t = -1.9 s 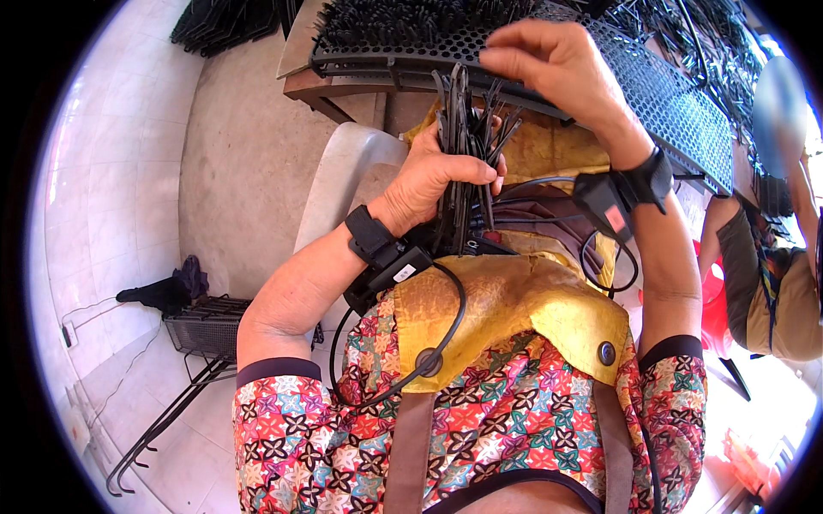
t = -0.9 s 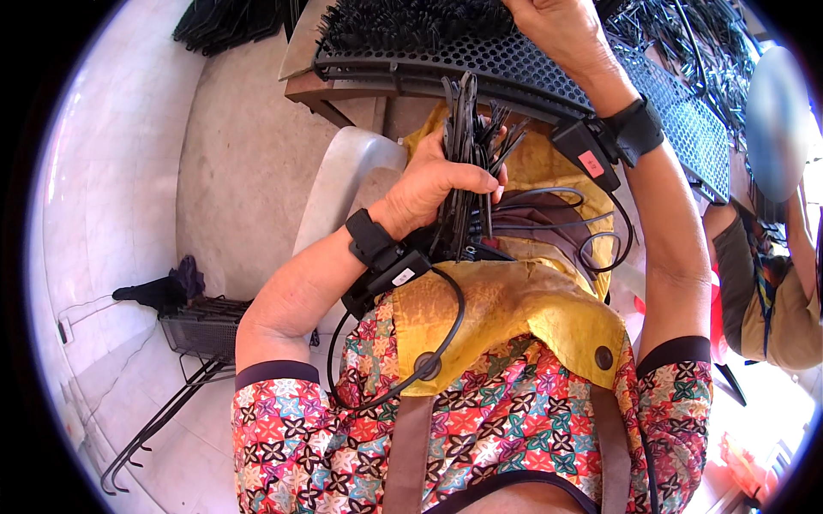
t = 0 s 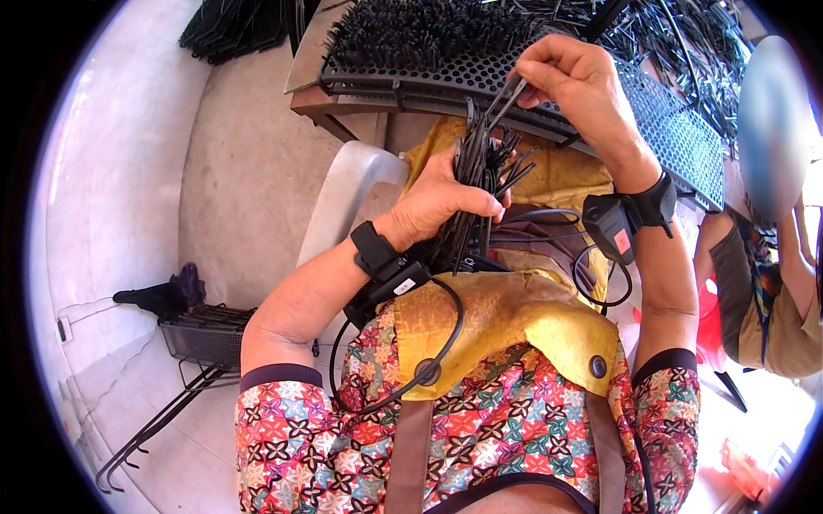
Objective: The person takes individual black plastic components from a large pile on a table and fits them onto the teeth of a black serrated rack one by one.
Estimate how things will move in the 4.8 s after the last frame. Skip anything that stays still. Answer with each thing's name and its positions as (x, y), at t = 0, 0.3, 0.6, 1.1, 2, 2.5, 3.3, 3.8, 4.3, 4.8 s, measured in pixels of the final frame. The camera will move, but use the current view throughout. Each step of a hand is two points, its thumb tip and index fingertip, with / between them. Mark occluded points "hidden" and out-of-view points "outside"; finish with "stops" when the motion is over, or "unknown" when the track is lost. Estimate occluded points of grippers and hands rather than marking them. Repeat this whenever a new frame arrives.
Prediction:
few black plastic strips: (504, 100) (531, 64) (538, 46) (527, 47) hidden hidden hidden hidden hidden hidden
few black plastic strips: hidden hidden hidden hidden hidden hidden hidden hidden (504, 160) (524, 131)
left hand: (497, 209)/(507, 158) (497, 207)/(503, 156) (495, 206)/(503, 157) (497, 205)/(503, 157) (497, 207)/(504, 157) (496, 205)/(504, 157) (494, 214)/(504, 182) (493, 209)/(507, 178) (487, 205)/(505, 179) (484, 196)/(498, 171)
right hand: (517, 63)/(512, 68) (568, 32)/(559, 36) (577, 25)/(572, 28) (557, 27)/(556, 25) (524, 58)/(530, 48) (506, 32)/(518, 37) (507, 129)/(501, 129) (523, 134)/(508, 125) (518, 148)/(502, 138) (556, 95)/(549, 91)

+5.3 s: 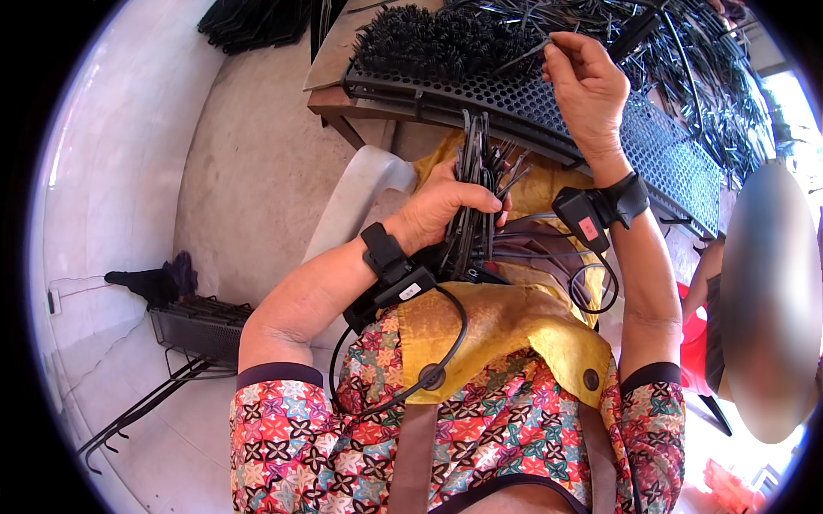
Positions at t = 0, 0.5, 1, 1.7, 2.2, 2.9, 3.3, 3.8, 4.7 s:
right hand: (546, 47)/(547, 38) (511, 52)/(498, 37) (511, 64)/(502, 46) (491, 43)/(502, 44) (491, 50)/(496, 49) (486, 56)/(505, 55) (481, 43)/(496, 41) (558, 92)/(565, 77) (520, 163)/(519, 162)

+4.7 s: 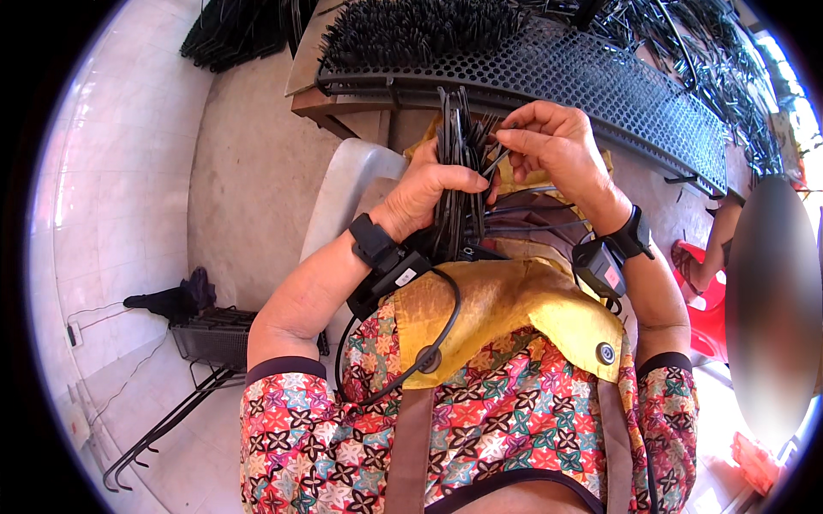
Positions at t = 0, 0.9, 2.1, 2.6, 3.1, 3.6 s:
bundle of black plastic strips: (460, 173) (465, 173) (457, 168) (432, 152) (428, 147) (415, 140)
few black plastic strips: hidden (523, 155) hidden (585, 79) (529, 45) (507, 40)
thin black plastic strip: hidden (524, 130) (553, 58) (553, 58) hidden hidden
left hand: (481, 181)/(499, 153) (488, 184)/(503, 157) (477, 178)/(482, 154) (452, 144)/(457, 125) (445, 131)/(456, 117) (430, 120)/(440, 103)
right hand: (502, 134)/(503, 133) (552, 113)/(550, 98) (565, 126)/(557, 100) (605, 71)/(612, 51) (555, 29)/(564, 19) (522, 24)/(536, 16)

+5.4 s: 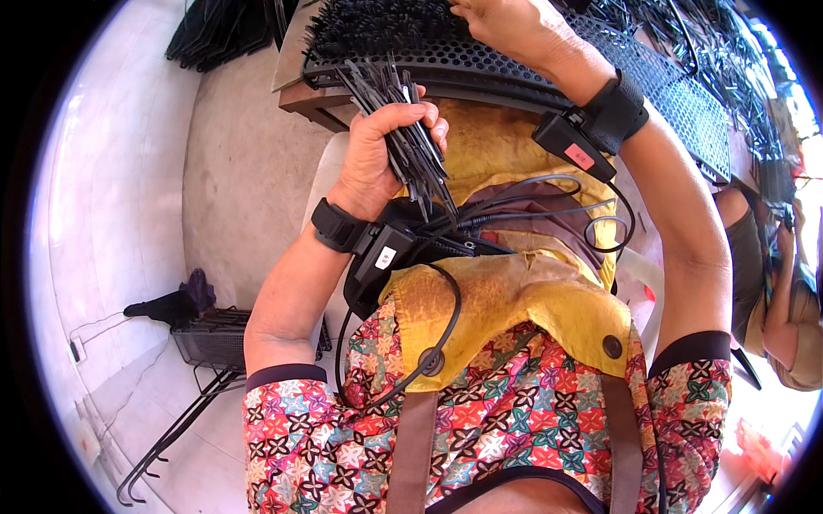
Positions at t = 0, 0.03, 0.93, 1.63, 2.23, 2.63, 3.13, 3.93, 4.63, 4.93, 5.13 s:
bundle of black plastic strips: (403, 131) (403, 131) (405, 130) (407, 132) (411, 131) (412, 131) (413, 133) (411, 131) (382, 117) (401, 123) (421, 140)
thin black plastic strip: hidden hidden hidden hidden hidden hidden hidden hidden (445, 182) (465, 175) (499, 120)
left hand: (416, 109)/(424, 91) (415, 109)/(423, 91) (416, 108)/(425, 90) (418, 112)/(428, 93) (425, 112)/(432, 94) (428, 113)/(435, 96) (431, 114)/(436, 98) (426, 112)/(433, 95) (390, 91)/(404, 74) (417, 107)/(425, 87) (443, 128)/(447, 110)
right hand: (472, 11)/(477, 12) (471, 11)/(478, 12) (452, 6)/(474, 5) (444, 5)/outside (480, 20)/(480, 10) (486, 12)/(489, 11) (470, 21)/(471, 1) (459, 10)/(469, 7) (435, 177)/(445, 162) (457, 156)/(453, 121) (506, 93)/(512, 68)

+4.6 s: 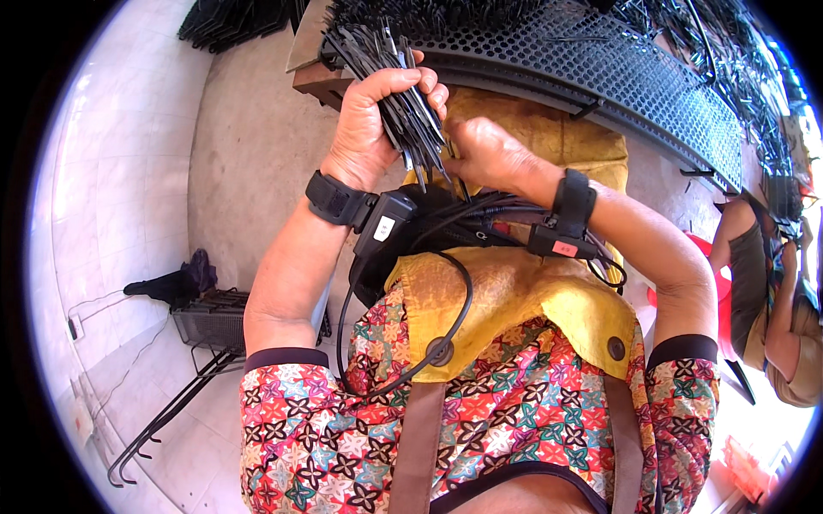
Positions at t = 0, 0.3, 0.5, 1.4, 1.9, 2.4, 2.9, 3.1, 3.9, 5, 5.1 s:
bundle of black plastic strips: (399, 99) (417, 106) (437, 125) (459, 139) (463, 144) (471, 148) (473, 151) stops
thin black plastic strip: (579, 40) (579, 40) (579, 40) hidden hidden hidden outside (487, 4) hidden hidden hidden
thin black plastic strip: (458, 171) (479, 164) (517, 110) hidden hidden hidden hidden hidden hidden hidden hidden
left hand: (409, 74)/(423, 59) (435, 91)/(444, 72) (461, 114)/(464, 96) (485, 136)/(489, 118) (492, 144)/(492, 124) (499, 158)/(499, 132) (502, 163)/(502, 133) (503, 163)/(503, 134) (504, 167)/(503, 136) stops
right hand: (448, 164)/(458, 151) (472, 144)/(469, 109) (525, 82)/(532, 59) (467, 18)/(464, 10) (561, 53)/(569, 20) (555, 77)/(555, 56) outside (484, 3)/outside (445, 6)/(459, 4) stops

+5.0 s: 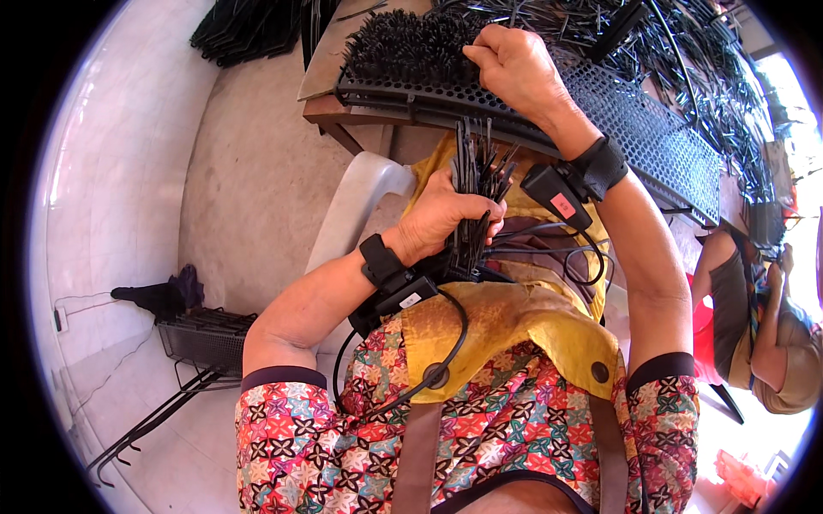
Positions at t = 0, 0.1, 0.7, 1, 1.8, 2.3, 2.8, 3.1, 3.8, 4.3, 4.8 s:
few black plastic strips: hidden hidden hidden (503, 158) (552, 106) (546, 133) (549, 115) (550, 131) (552, 124) (593, 98) (587, 105)
left hand: (501, 213)/(500, 186) (502, 213)/(501, 186) (504, 218)/(508, 191) (506, 222)/(515, 193) (500, 206)/(501, 177) (499, 207)/(498, 191) (498, 196)/(497, 198) (505, 210)/(511, 191) (505, 203)/(505, 187) (490, 194)/(493, 194) (487, 171)/(492, 184)
right hand: (464, 50)/(476, 53) (461, 53)/(474, 54) (475, 79)/(490, 70) (495, 123)/(499, 132) (564, 47)/(567, 58) (534, 79)/(537, 92) (559, 69)/(560, 83) (542, 82)/(545, 98) (562, 73)/(569, 84) (612, 66)/(619, 75) (576, 145)/(583, 123)

